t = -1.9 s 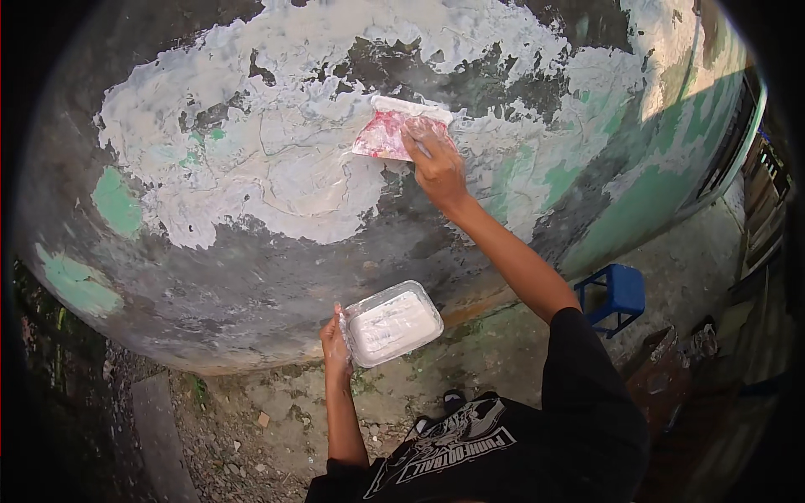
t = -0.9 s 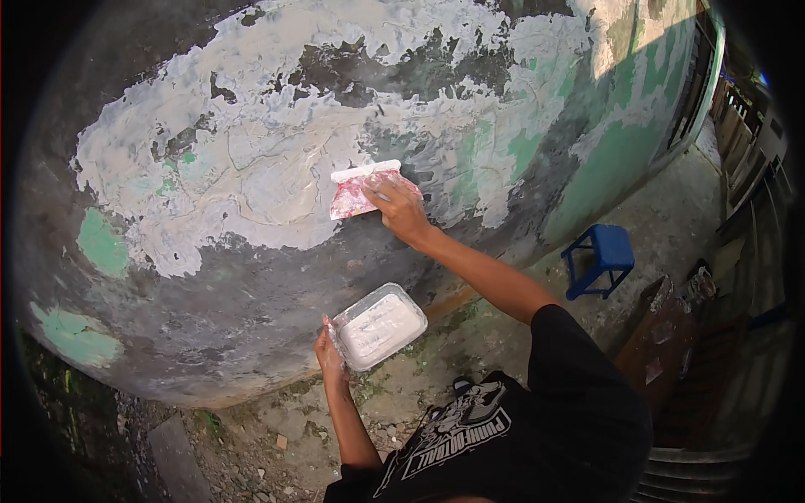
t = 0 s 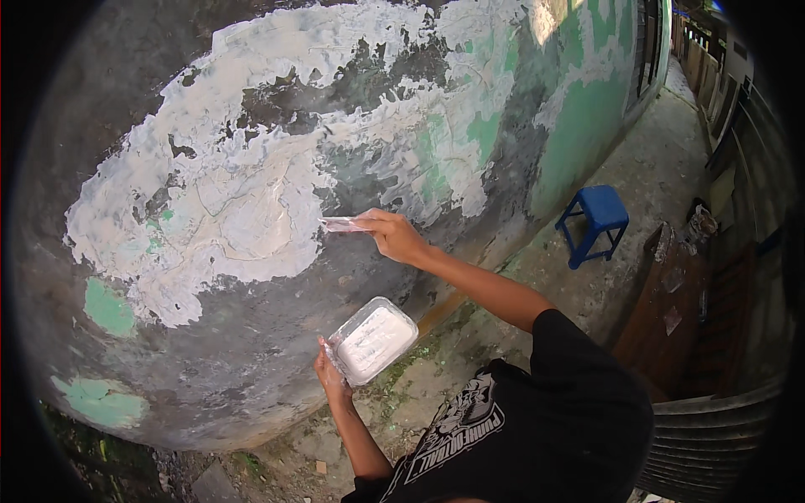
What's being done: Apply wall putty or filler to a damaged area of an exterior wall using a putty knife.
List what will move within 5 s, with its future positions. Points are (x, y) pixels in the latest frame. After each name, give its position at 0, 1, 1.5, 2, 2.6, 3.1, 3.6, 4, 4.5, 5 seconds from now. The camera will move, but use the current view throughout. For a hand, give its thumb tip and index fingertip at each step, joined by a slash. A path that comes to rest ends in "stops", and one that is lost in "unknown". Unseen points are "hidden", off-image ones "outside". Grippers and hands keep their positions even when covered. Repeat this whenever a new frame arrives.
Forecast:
pink plastic putty scraper: (350, 224) (372, 346) (383, 332) (402, 263) (458, 167) (422, 133) (427, 125) (423, 159) (419, 156) (418, 149)
clear plastic tub of white putty: (372, 341) (382, 331) (394, 326) (416, 313) (418, 288) (413, 286) (431, 273) (423, 288) (423, 296) (422, 304)
left hand: (320, 339)/(339, 339) (333, 325)/(353, 327) (342, 316)/(361, 320) (354, 301)/(377, 305) (358, 292)/(379, 292) (362, 292)/(379, 290) (381, 278)/(396, 279) (375, 299)/(390, 297) (374, 307)/(392, 305) (374, 314)/(390, 312)
right hand: (371, 235)/(355, 226) (405, 333)/(386, 332) (411, 325)/(393, 323) (421, 272)/(406, 258) (466, 181)/(456, 159) (434, 147)/(422, 133) (446, 144)/(431, 127) (438, 172)/(423, 158) (435, 170)/(421, 154) (429, 162)/(417, 147)

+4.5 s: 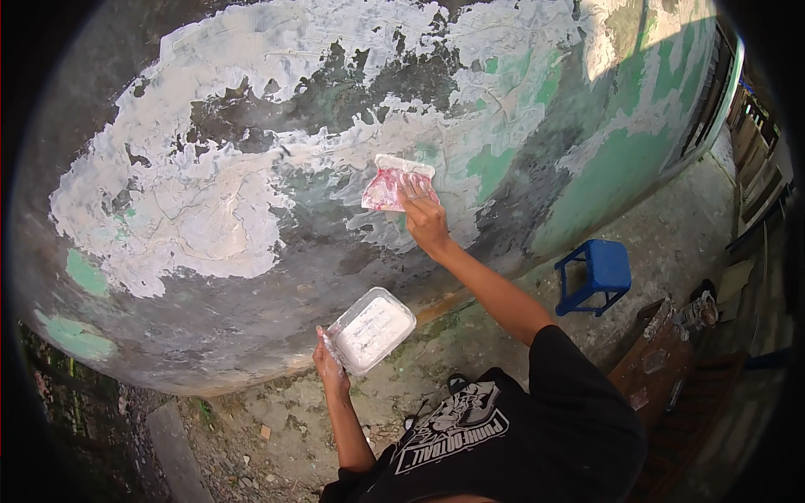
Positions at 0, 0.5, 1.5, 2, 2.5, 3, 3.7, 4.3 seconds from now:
pink plastic putty scraper: (400, 185) (402, 176) (398, 142) (438, 139) (448, 131) (360, 283) (348, 332) (327, 377)
clear plastic tub of white putty: (371, 331) (369, 338) (362, 343) (373, 327) (378, 327) (375, 328) (377, 351) (355, 379)
left hand: (319, 331)/(339, 331) (317, 337)/(336, 336) (311, 338)/(332, 338) (319, 317)/(337, 320) (326, 314)/(344, 319) (328, 317)/(344, 319) (317, 335)/(338, 339) (306, 368)/(327, 366)
right hand: (415, 204)/(402, 184) (412, 192)/(400, 174) (416, 169)/(403, 143) (446, 166)/(442, 141) (450, 164)/(452, 137) (388, 281)/(372, 268) (378, 340)/(358, 336) (356, 377)/(341, 374)

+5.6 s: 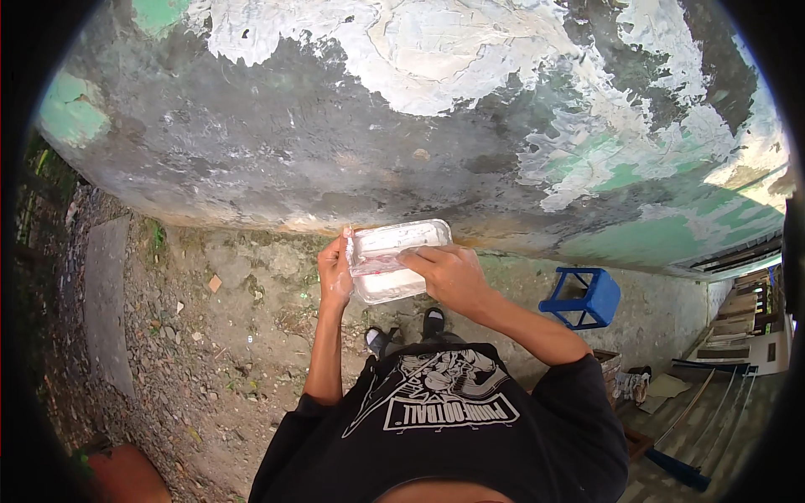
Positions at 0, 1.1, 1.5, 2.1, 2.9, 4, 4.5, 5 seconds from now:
pink plastic putty scraper: (389, 262) (367, 294) (353, 293) (313, 320) (228, 261) (184, 137) (176, 118) (177, 37)
clear plastic tub of white putty: (400, 260) (379, 272) (365, 280) (326, 290) (247, 253) (189, 184) (188, 173) (199, 166)
left hand: (346, 232)/(364, 235) (321, 242)/(344, 247) (306, 253)/(330, 260) (261, 276)/(287, 281) (202, 240)/(219, 256) (159, 155)/(176, 168) (162, 139)/(179, 152) (172, 133)/(190, 146)
right hand: (426, 273)/(403, 261) (400, 295)/(380, 289) (391, 299)/(372, 291) (339, 312)/(325, 310) (247, 258)/(238, 254) (184, 148)/(187, 133) (175, 125)/(181, 108) (190, 54)/(168, 37)

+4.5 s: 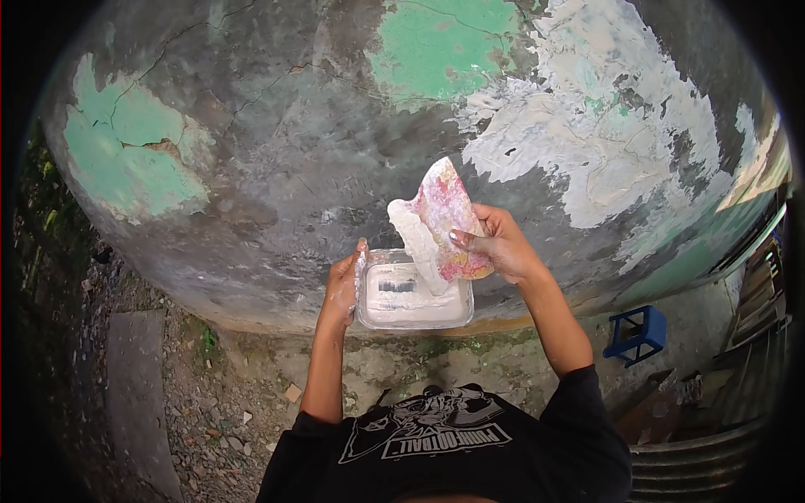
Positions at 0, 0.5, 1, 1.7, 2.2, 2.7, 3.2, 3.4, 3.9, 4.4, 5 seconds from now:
pink plastic putty scraper: (443, 226) (445, 123) (436, 156) (438, 144) (466, 123) (475, 139) (458, 174) (481, 125) (459, 172) (392, 314) (367, 343)
clear plastic tub of white putty: (415, 289) (417, 281) (404, 293) (400, 307) (390, 316) (390, 318) (404, 313) (409, 312) (409, 311) (405, 325) (385, 329)
left hand: (362, 244)/(383, 262) (367, 238)/(386, 256) (357, 254)/(375, 270) (354, 267)/(371, 282) (344, 277)/(360, 292) (343, 279)/(359, 294) (358, 274)/(373, 290) (364, 274)/(379, 289) (364, 274)/(380, 290) (354, 285)/(371, 301) (330, 300)/(352, 311)
right hand: (455, 235)/(444, 215) (459, 153)/(438, 118) (450, 179)/(435, 150) (444, 170)/(431, 141) (475, 152)/(459, 123) (485, 167)/(469, 137) (470, 194)/(453, 172) (495, 162)/(477, 128) (468, 192)/(456, 169) (428, 318)/(396, 303) (418, 349)/(376, 325)

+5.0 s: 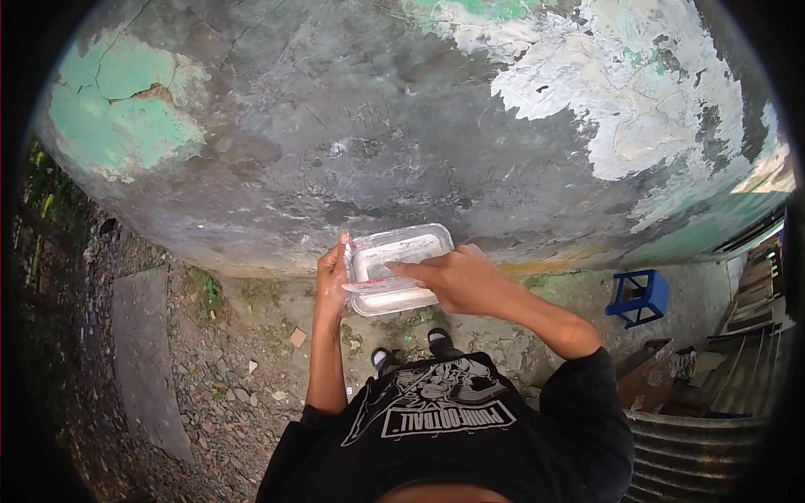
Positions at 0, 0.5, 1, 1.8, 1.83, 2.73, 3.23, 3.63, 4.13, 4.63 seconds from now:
pink plastic putty scraper: (384, 284) (386, 315) (410, 323) (475, 367) (476, 368) (485, 385) (489, 381) (481, 393) (457, 382) (410, 339)
clear plastic tub of white putty: (401, 269) (398, 299) (413, 322) (473, 354) (475, 354) (480, 364) (484, 367) (486, 368) (461, 362) (406, 340)
left hand: (342, 237)/(365, 249) (346, 274)/(374, 283) (369, 286)/(392, 298) (437, 322)/(447, 332) (439, 323)/(449, 334) (445, 338)/(454, 343) (450, 342)/(458, 347) (452, 344)/(462, 348) (423, 335)/(437, 339) (357, 306)/(381, 311)
right hand: (438, 292)/(393, 264) (432, 323)/(392, 301) (443, 340)/(412, 315) (502, 376)/(480, 357) (503, 377)/(481, 358) (514, 385)/(489, 373) (516, 387)/(498, 373) (514, 394)/(492, 380) (491, 388)/(465, 372) (444, 351)/(421, 332)

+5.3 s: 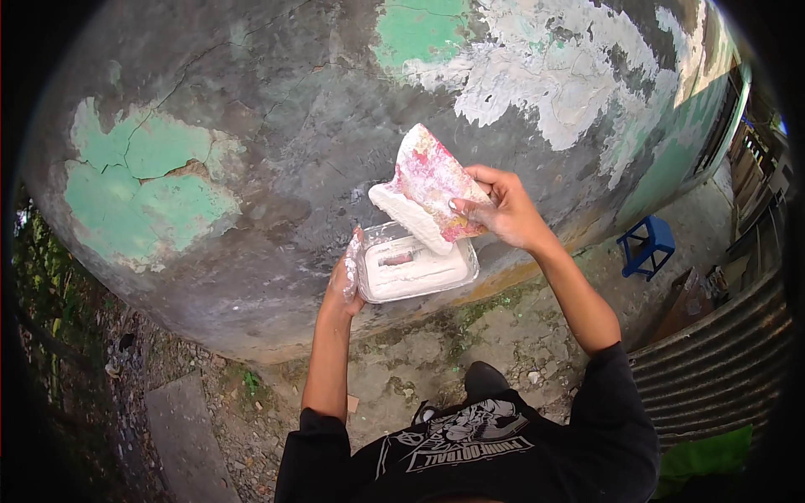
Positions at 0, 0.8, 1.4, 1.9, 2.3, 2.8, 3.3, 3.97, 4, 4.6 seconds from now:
pink plastic putty scraper: (430, 189) (404, 115) (422, 101) (438, 87) (432, 122) (406, 127) (394, 132) (399, 146) (398, 141) (395, 131)
clear plastic tub of white putty: (416, 260) (391, 246) (404, 258) (395, 268) (392, 276) (397, 283) (403, 275) (410, 261) (409, 260) (416, 244)
left hand: (356, 228)/(387, 239) (339, 226)/(363, 233) (359, 235)/(379, 243) (349, 246)/(369, 254) (347, 253)/(370, 262) (353, 259)/(377, 270) (358, 245)/(384, 261) (361, 229)/(388, 248) (362, 228)/(387, 246) (371, 212)/(393, 233)
right hand: (458, 201)/(446, 178) (418, 136)/(399, 115) (434, 122)/(420, 100) (457, 114)/(440, 91) (456, 145)/(436, 121) (434, 149)/(410, 126) (419, 150)/(396, 128) (432, 161)/(409, 141) (432, 156)/(409, 135) (427, 148)/(407, 126)

